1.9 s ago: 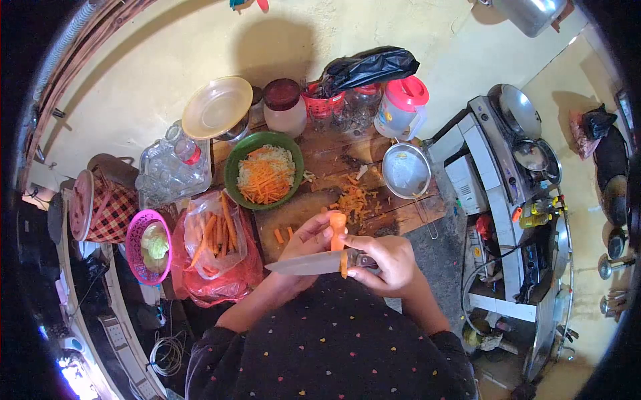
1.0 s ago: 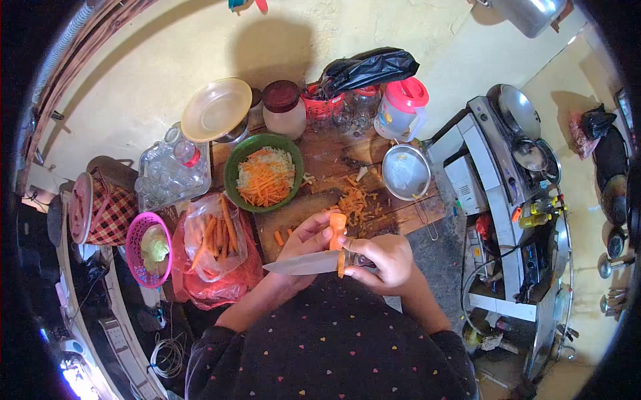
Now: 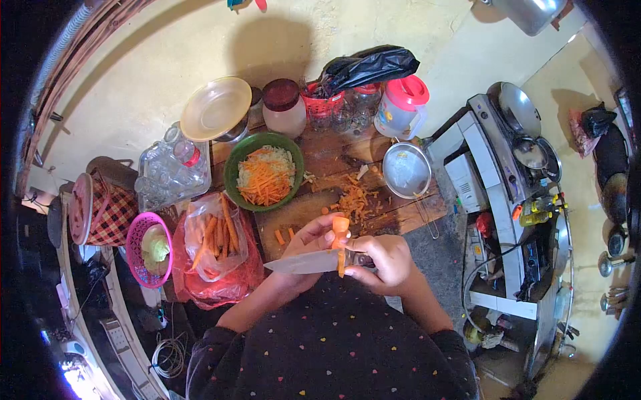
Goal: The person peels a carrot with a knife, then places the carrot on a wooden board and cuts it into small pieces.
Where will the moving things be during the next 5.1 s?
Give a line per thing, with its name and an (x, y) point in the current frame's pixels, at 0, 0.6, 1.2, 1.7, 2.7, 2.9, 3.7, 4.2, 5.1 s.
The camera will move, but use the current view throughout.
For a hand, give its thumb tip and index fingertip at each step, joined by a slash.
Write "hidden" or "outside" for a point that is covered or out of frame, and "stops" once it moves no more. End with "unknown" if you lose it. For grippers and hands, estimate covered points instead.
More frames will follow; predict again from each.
kitchen knife: (319, 262) (318, 252) (326, 240) (326, 253) (324, 246) (326, 238) (317, 255) stops
carrot piece: (340, 231) (342, 238) (344, 254) (345, 236) (344, 232) (344, 248) (339, 232) stops
left hand: (329, 235)/(340, 218) (328, 243)/(339, 222) (333, 249)/(346, 228) (329, 238)/(342, 221) (328, 236)/(340, 217) (331, 240)/(345, 222) (326, 235)/(336, 219) (323, 233)/(337, 215) (325, 243)/(335, 220)
right hand: (344, 272)/(347, 246) (344, 264)/(354, 215) (354, 258)/(358, 221) (354, 264)/(360, 221) (352, 259)/(359, 219) (356, 253)/(360, 224) (347, 266)/(355, 213) (344, 266)/(353, 213) (346, 261)/(351, 221)

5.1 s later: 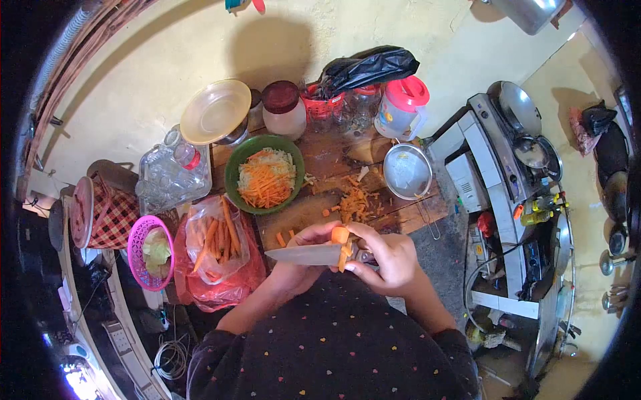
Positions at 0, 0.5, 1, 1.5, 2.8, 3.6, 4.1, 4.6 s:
kitchen knife: (319, 255) (322, 260) (324, 244) (324, 221) (321, 245) (322, 218) (352, 199) (348, 193)
carrot piece: (340, 238) (339, 237) (344, 244) (340, 244) (338, 230) (338, 241) (336, 223) (343, 226)
left hand: (326, 247)/(336, 224) (327, 240)/(336, 222) (328, 246)/(341, 226) (327, 236)/(338, 221) (324, 237)/(335, 216) (323, 231)/(335, 217) (335, 237)/(326, 215) (335, 235)/(337, 223)
right hand: (347, 265)/(351, 225) (352, 270)/(357, 217) (351, 259)/(354, 221) (350, 240)/(354, 216) (346, 259)/(352, 214) (346, 237)/(348, 213) (368, 208)/(350, 212) (353, 219)/(350, 202)

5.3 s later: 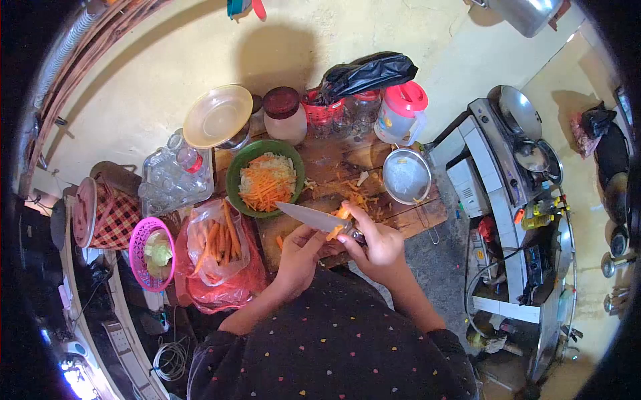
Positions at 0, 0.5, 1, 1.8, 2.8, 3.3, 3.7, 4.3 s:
kitchen knife: (322, 221) (319, 224) (329, 213) (319, 236) (320, 236) (327, 213) (319, 225) (323, 212)
carrot piece: (339, 220) (338, 220) (337, 235) (334, 224) (336, 224) (336, 235) (335, 221) (337, 220)

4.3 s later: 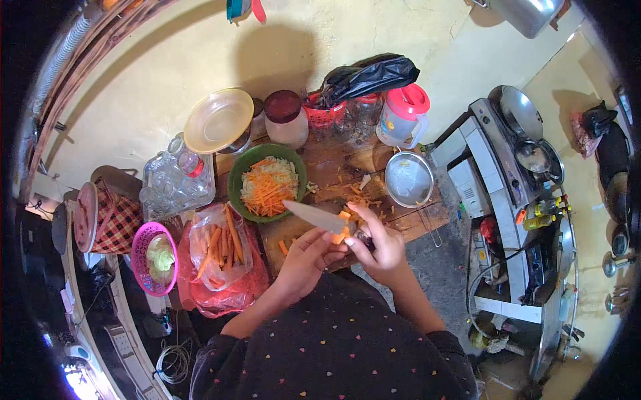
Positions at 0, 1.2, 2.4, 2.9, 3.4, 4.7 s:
kitchen knife: (327, 220) (330, 220) (333, 222) (330, 226) (326, 233) (330, 235)
carrot piece: (340, 227) (339, 241) (343, 244) (346, 239) (342, 231) (346, 239)
left hand: (326, 238)/(337, 228) (326, 243)/(340, 235) (335, 249)/(340, 238) (336, 252)/(342, 241) (327, 245)/(340, 233) (329, 248)/(340, 238)
right hand: (347, 241)/(356, 206) (349, 241)/(357, 212) (354, 241)/(360, 218) (352, 245)/(359, 218) (347, 251)/(356, 215) (352, 251)/(359, 222)

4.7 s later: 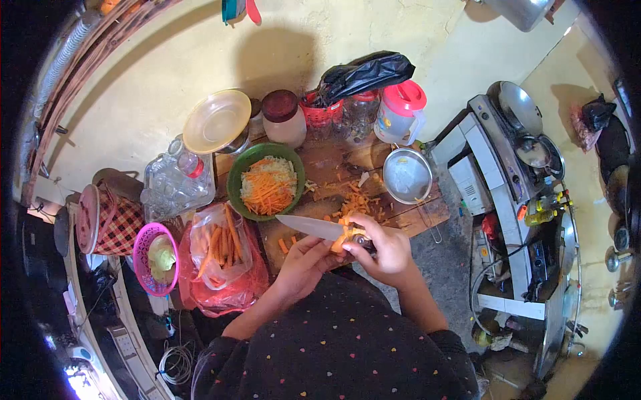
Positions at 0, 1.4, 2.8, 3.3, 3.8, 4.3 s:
carrot piece: (342, 234) (336, 223) (335, 225) (334, 223) (338, 223) (340, 240)
left hand: (325, 243)/(337, 234) (320, 235)/(329, 220) (316, 237)/(329, 228) (317, 237)/(329, 226) (319, 235)/(333, 226) (325, 240)/(338, 231)

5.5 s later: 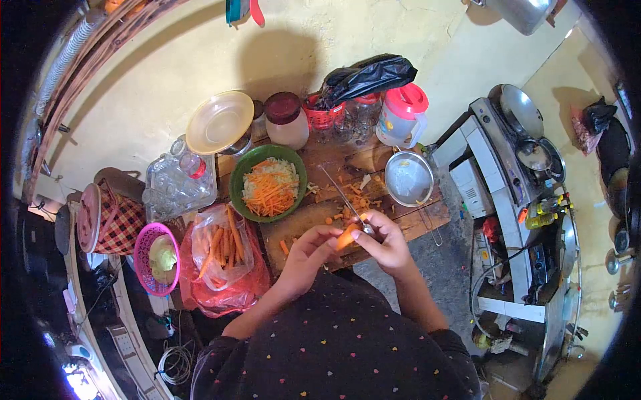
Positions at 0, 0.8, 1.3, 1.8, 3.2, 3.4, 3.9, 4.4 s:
kitchen knife: (348, 202) (321, 235) (323, 230) (327, 221) (324, 229) (324, 232) (320, 243) (319, 243)
carrot piece: (346, 238) (338, 224) (338, 222) (338, 239) (340, 226) (336, 229) stops
left hand: (334, 244)/(337, 234) (326, 238)/(333, 219) stops
right hand: (354, 235)/(353, 221) (345, 251)/(350, 211) (349, 245)/(351, 209) (350, 242)/(352, 211) (348, 248)/(350, 210) (347, 250)/(349, 211) (345, 259)/(348, 213) (345, 259)/(347, 222)

